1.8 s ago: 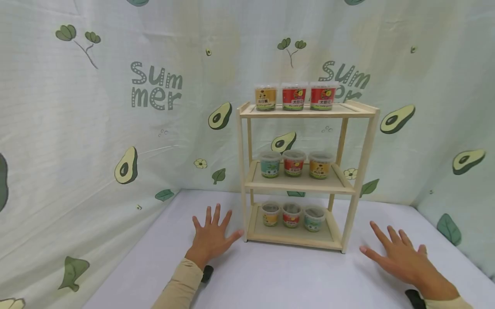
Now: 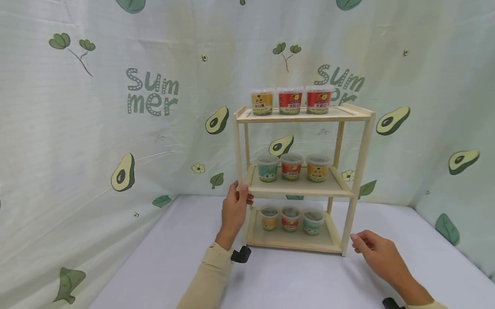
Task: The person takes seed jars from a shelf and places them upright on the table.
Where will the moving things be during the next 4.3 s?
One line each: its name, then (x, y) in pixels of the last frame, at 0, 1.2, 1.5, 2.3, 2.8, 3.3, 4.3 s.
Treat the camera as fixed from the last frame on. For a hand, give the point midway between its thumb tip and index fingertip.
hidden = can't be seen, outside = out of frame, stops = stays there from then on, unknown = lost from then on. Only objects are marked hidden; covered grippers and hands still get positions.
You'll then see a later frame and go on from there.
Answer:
right hand: (357, 241) (327, 231) (328, 227) (323, 220) (322, 220) (322, 216) (326, 217)

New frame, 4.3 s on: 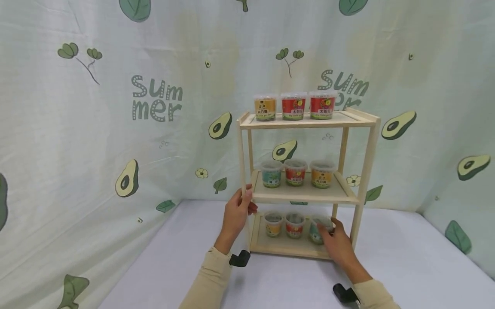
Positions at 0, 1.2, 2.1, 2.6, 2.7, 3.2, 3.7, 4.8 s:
teal-label seed jar: (319, 230) (317, 231) (311, 234) (298, 236) (295, 236) (280, 242) (265, 250) (258, 255)
right hand: (331, 223) (331, 224) (322, 225) (307, 227) (304, 228) (287, 234) (272, 241) (263, 251)

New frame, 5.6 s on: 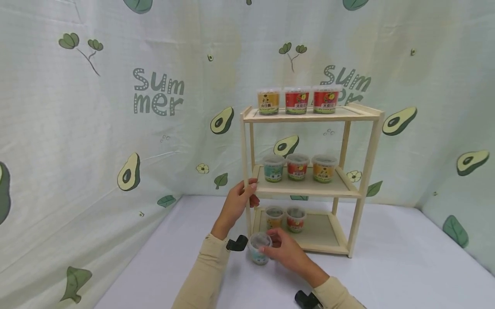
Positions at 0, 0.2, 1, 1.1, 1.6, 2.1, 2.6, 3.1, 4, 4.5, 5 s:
right hand: (264, 245) (265, 243) (275, 243) (276, 242) (290, 238) (300, 233) (307, 230) (310, 226) (308, 214) (303, 212) (301, 216)

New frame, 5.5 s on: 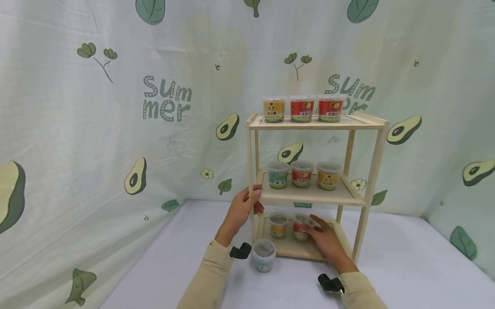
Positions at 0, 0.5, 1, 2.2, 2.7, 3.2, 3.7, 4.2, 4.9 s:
red-label seed jar: (302, 227) (307, 228) (307, 227) (310, 230) (308, 234) (304, 236) (302, 241) (300, 246) (295, 250)
right hand: (310, 222) (317, 222) (318, 222) (320, 224) (317, 225) (313, 230) (311, 234) (307, 238) (303, 243)

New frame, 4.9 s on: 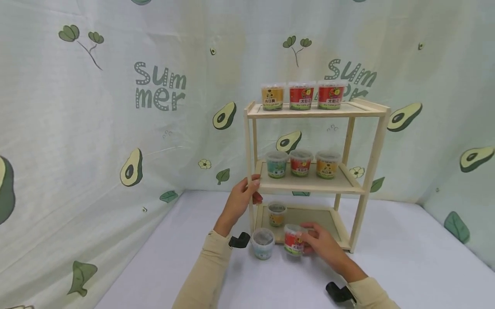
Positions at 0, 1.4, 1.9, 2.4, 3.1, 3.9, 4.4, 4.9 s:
right hand: (302, 233) (293, 240) (293, 241) (292, 242) (292, 243) (293, 241) (301, 229) (302, 222)

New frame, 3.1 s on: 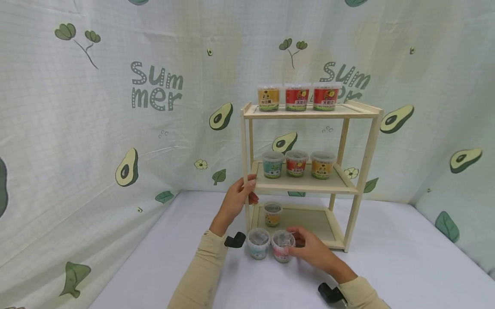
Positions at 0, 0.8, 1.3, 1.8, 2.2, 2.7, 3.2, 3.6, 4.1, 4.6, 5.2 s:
right hand: (287, 242) (289, 240) (297, 228) (297, 222) (292, 218) (283, 212) (276, 210) (274, 211) (277, 213) stops

